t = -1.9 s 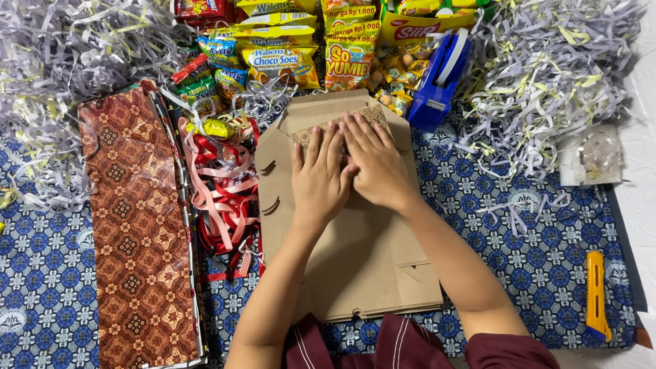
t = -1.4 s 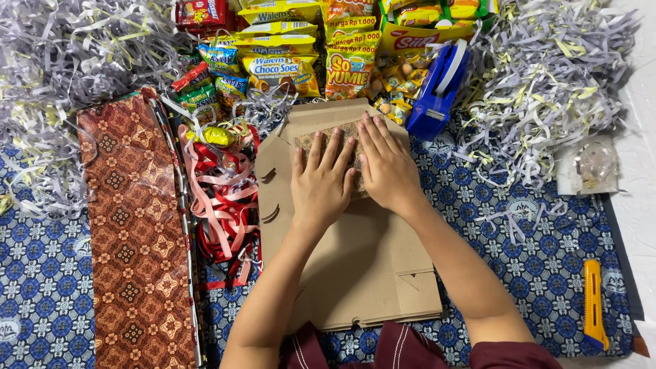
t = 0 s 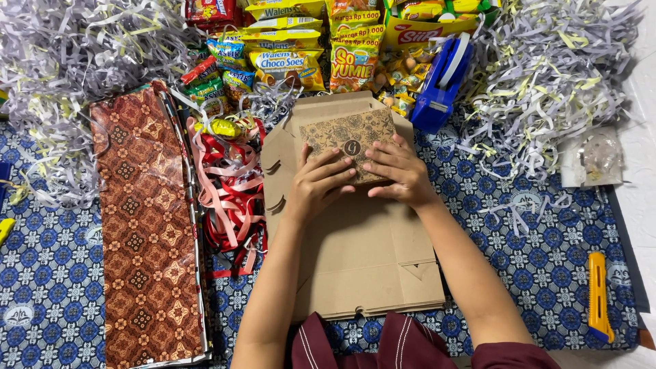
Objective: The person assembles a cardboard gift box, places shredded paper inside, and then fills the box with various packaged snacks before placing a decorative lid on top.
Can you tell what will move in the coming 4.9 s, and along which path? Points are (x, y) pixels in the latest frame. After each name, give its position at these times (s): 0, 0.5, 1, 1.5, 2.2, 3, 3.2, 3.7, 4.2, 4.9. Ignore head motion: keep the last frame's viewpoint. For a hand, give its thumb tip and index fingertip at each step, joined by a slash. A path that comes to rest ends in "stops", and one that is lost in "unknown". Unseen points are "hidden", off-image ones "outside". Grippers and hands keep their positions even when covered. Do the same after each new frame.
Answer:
left hand: (356, 188)/(356, 173) (351, 184)/(348, 173) (349, 195)/(317, 135) (355, 182)/(354, 170) (350, 181)/(352, 171) (337, 181)/(337, 170) (338, 181)/(338, 170) (317, 179)/(335, 156) (336, 178)/(336, 161) (351, 145)/(342, 116)
right hand: (366, 195)/(365, 168) (367, 183)/(367, 158) (376, 171)/(374, 146) (372, 178)/(365, 163) (363, 176)/(361, 164) (380, 174)/(374, 156) (382, 175)/(376, 156) (339, 184)/(335, 163) (341, 184)/(332, 170) (358, 149)/(352, 117)

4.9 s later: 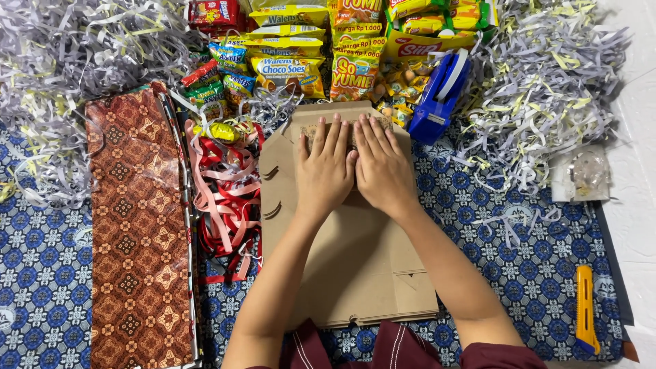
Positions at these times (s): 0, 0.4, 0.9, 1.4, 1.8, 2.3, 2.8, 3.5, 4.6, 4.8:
brown floral-patterned gift box: (347, 157) (349, 157) (352, 157) (351, 155) (353, 156) (353, 155) (353, 154) (350, 143) (340, 111) (341, 112)
left hand: (353, 153)/(345, 124) (354, 156)/(346, 127) (356, 156)/(360, 130) (355, 166)/(355, 142) (354, 167)/(357, 142) (359, 178)/(359, 156) (364, 190)/(358, 158) (315, 156)/(299, 132) (313, 122)/(326, 105) (344, 144)/(337, 116)
right hand: (360, 157)/(355, 125) (359, 159)/(353, 128) (361, 170)/(361, 139) (360, 170)/(360, 137) (363, 170)/(373, 132) (364, 173)/(374, 133) (359, 193)/(360, 158) (389, 147)/(397, 116) (377, 118)/(362, 99) (339, 147)/(336, 116)

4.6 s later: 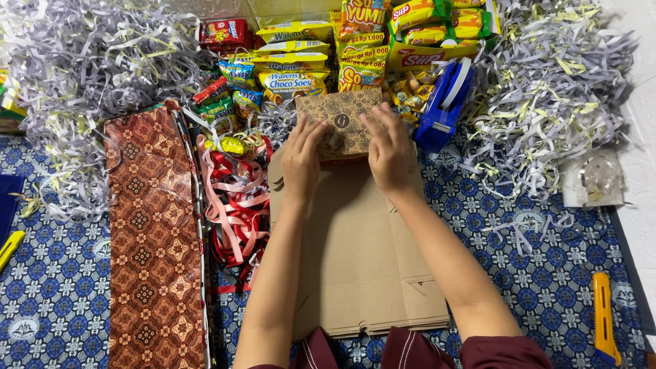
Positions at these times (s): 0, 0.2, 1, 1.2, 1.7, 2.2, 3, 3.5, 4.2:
left hand: (315, 136)/(328, 120) (346, 157)/(339, 130) (341, 115)/(330, 91) (340, 119)/(331, 93) (342, 119)/(330, 94) (316, 129)/(292, 97) (331, 151)/(311, 123) (333, 155)/(317, 136) (333, 159)/(324, 148)
right hand: (378, 131)/(362, 113) (341, 160)/(337, 130) (347, 117)/(345, 89) (346, 120)/(345, 92) (348, 121)/(360, 94) (375, 117)/(380, 89) (360, 146)/(356, 130) (345, 157)/(353, 139) (348, 160)/(351, 147)

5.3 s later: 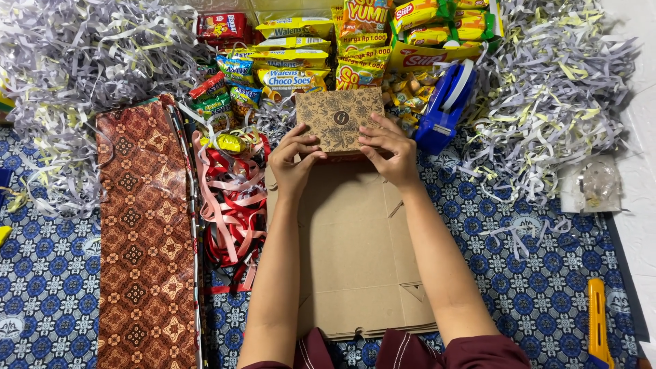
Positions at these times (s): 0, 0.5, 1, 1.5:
left hand: (330, 153)/(317, 147) (292, 140)/(292, 116) (350, 164)/(339, 141) (338, 150)/(340, 144)
right hand: (359, 146)/(359, 139) (391, 125)/(383, 105) (348, 157)/(350, 137) (345, 152)/(346, 143)

